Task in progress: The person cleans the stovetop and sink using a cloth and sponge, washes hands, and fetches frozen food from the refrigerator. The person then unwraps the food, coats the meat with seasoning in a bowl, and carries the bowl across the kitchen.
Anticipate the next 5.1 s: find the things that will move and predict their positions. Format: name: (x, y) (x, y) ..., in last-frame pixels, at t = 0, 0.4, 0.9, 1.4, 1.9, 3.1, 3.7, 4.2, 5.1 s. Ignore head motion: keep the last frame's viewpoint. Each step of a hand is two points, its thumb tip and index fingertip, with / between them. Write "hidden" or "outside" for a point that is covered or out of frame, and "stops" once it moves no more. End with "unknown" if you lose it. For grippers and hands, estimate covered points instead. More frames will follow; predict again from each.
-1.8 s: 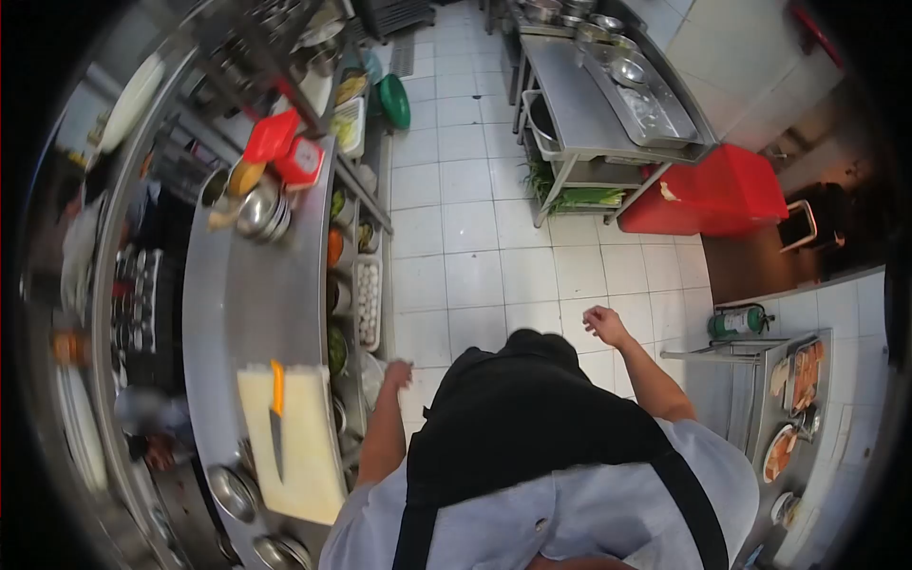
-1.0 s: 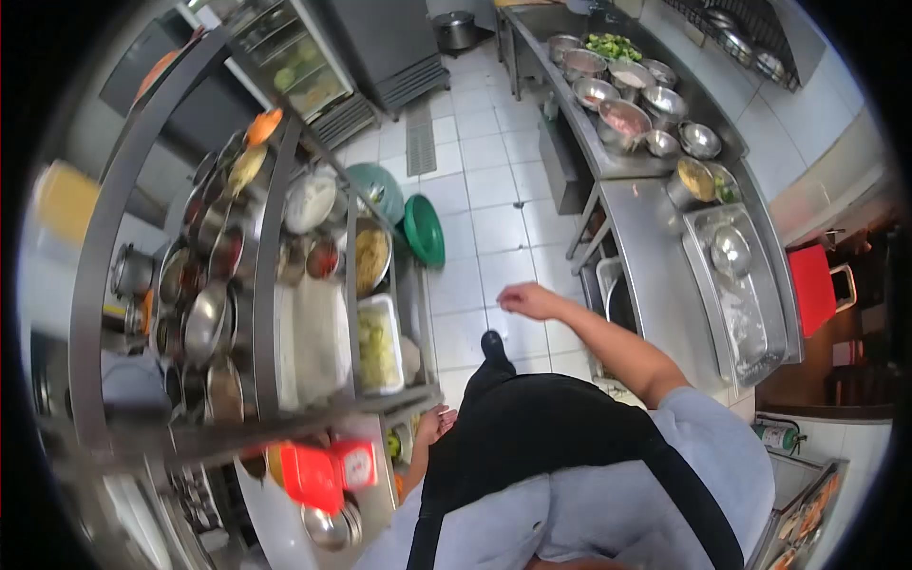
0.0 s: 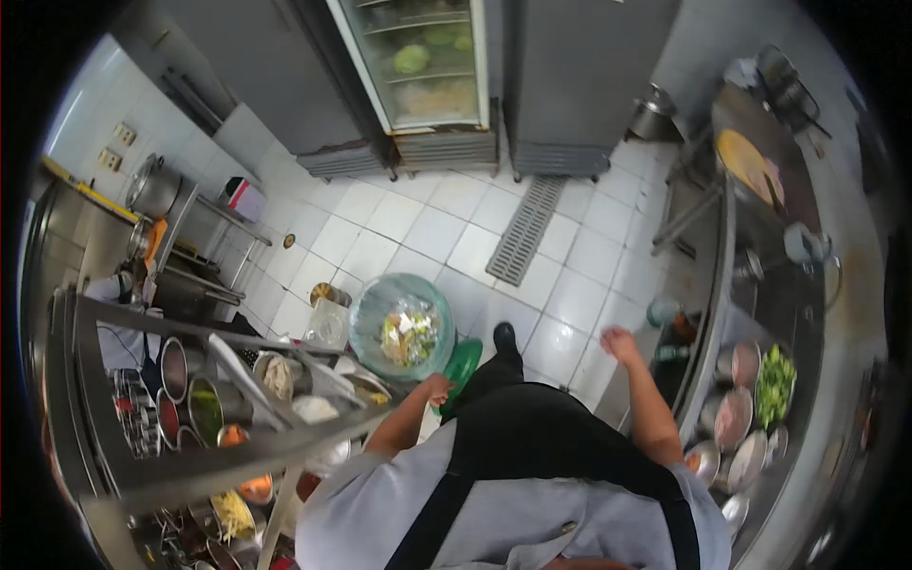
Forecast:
grey steel refrigerator door: (264, 74) (264, 74) (264, 74) (291, 87) hidden hidden hidden hidden hidden
portion of raw chicken meat: hidden hidden hidden hidden hidden hidden (298, 124) (323, 119) (322, 120)
small clear plastic bag: hidden hidden hidden hidden hidden hidden (298, 124) (322, 118) (320, 119)
left hand: (451, 389)/(449, 388) (406, 131)/(411, 142) (300, 19)/(288, 32) (267, 23)/(269, 30) unknown
right hand: (602, 337)/(600, 336) (612, 324)/(612, 327) (556, 141)/(555, 143) (499, 171)/(501, 173) (369, 131)/(370, 134) (309, 128)/(314, 129) (299, 115)/(299, 120) (322, 113)/(324, 117) (319, 111)/(324, 118)

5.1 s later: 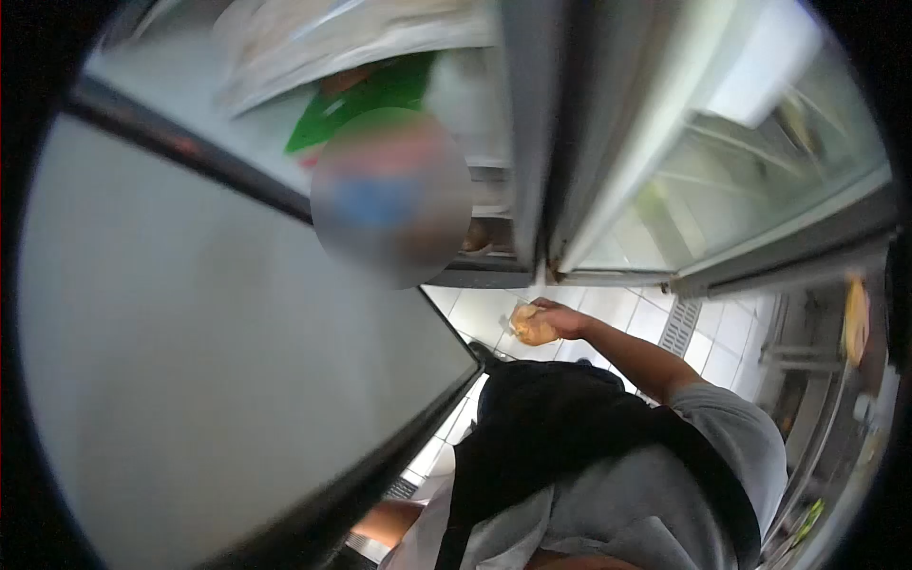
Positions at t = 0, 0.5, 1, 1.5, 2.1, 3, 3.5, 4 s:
portion of raw chicken meat: (532, 326) (723, 342) (777, 386) (750, 498) (718, 555) outside outside hidden
small clear plastic bag: (527, 322) (750, 347) (798, 393) (762, 511) (728, 566) outside outside hidden
right hand: (531, 315)/(522, 304) (766, 349)/(758, 333) (798, 405)/(802, 400) (760, 518)/(757, 522) outside outside outside outside

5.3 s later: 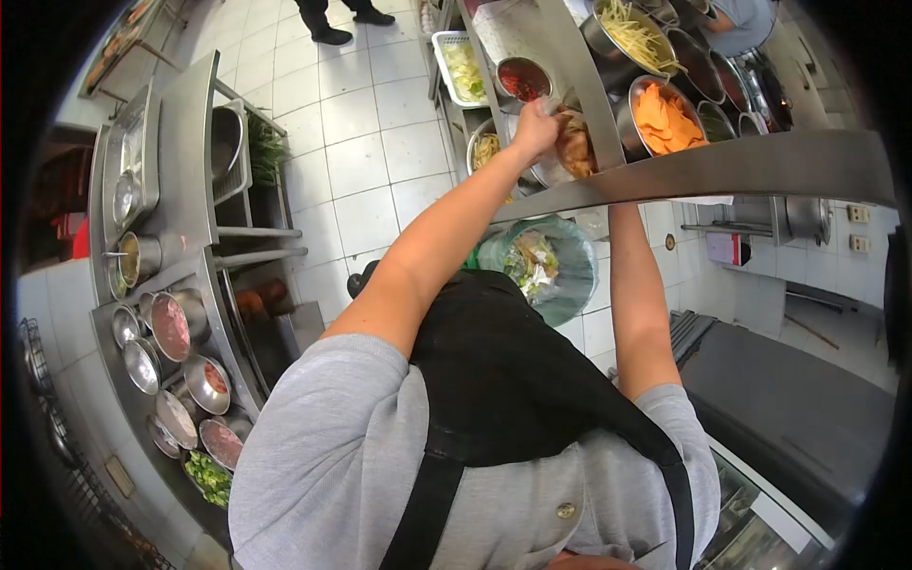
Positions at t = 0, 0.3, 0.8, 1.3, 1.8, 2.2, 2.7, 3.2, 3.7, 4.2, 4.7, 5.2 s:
portion of raw chicken meat: (573, 145) (549, 176) (549, 176) (564, 148) (546, 149) (548, 154) (551, 152) (548, 153) (558, 148) (553, 159) hidden hidden
left hand: (566, 110)/(567, 105) (576, 106)/(577, 96) (395, 172)/(395, 173) (315, 302)/(316, 306) (316, 299)/(317, 303) (317, 316)/(319, 322) (311, 309)/(312, 315) (313, 314)/(316, 321) (310, 316)/(312, 321) (301, 309)/(303, 316) (250, 295)/(258, 290) unknown
right hand: (612, 130)/(610, 119) (628, 139)/(624, 128) (583, 185)/(581, 167) (551, 141)/(564, 123) (539, 154)/(545, 142) (547, 165)/(544, 142) (549, 159)/(544, 143) (543, 158)/(550, 135) (555, 151)/(561, 134) (556, 161)/(550, 136) (552, 164)/(542, 143) (597, 154)/(602, 141)

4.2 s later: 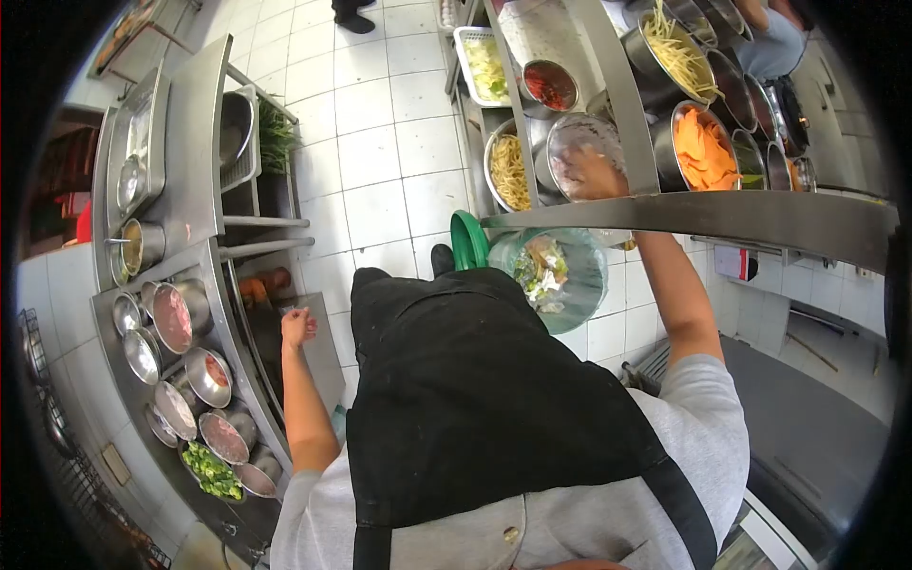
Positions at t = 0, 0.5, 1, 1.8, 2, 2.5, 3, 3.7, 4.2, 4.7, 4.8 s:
portion of raw chicken meat: (574, 168) hidden hidden hidden (475, 267) (387, 113) (256, 2) (220, 12) outside outside outside
small steel mixing bowl: hidden hidden hidden (55, 426) hidden hidden (84, 190) (223, 10) outside outside outside
left hand: (306, 304)/(308, 311) (255, 291)/(263, 285) unknown
right hand: (576, 170)/(572, 144) (572, 173)/(564, 150) (617, 165)/(622, 151) (521, 255)/(510, 248) (484, 247)/(470, 244) (412, 103)/(396, 100) outside outside outside outside unknown

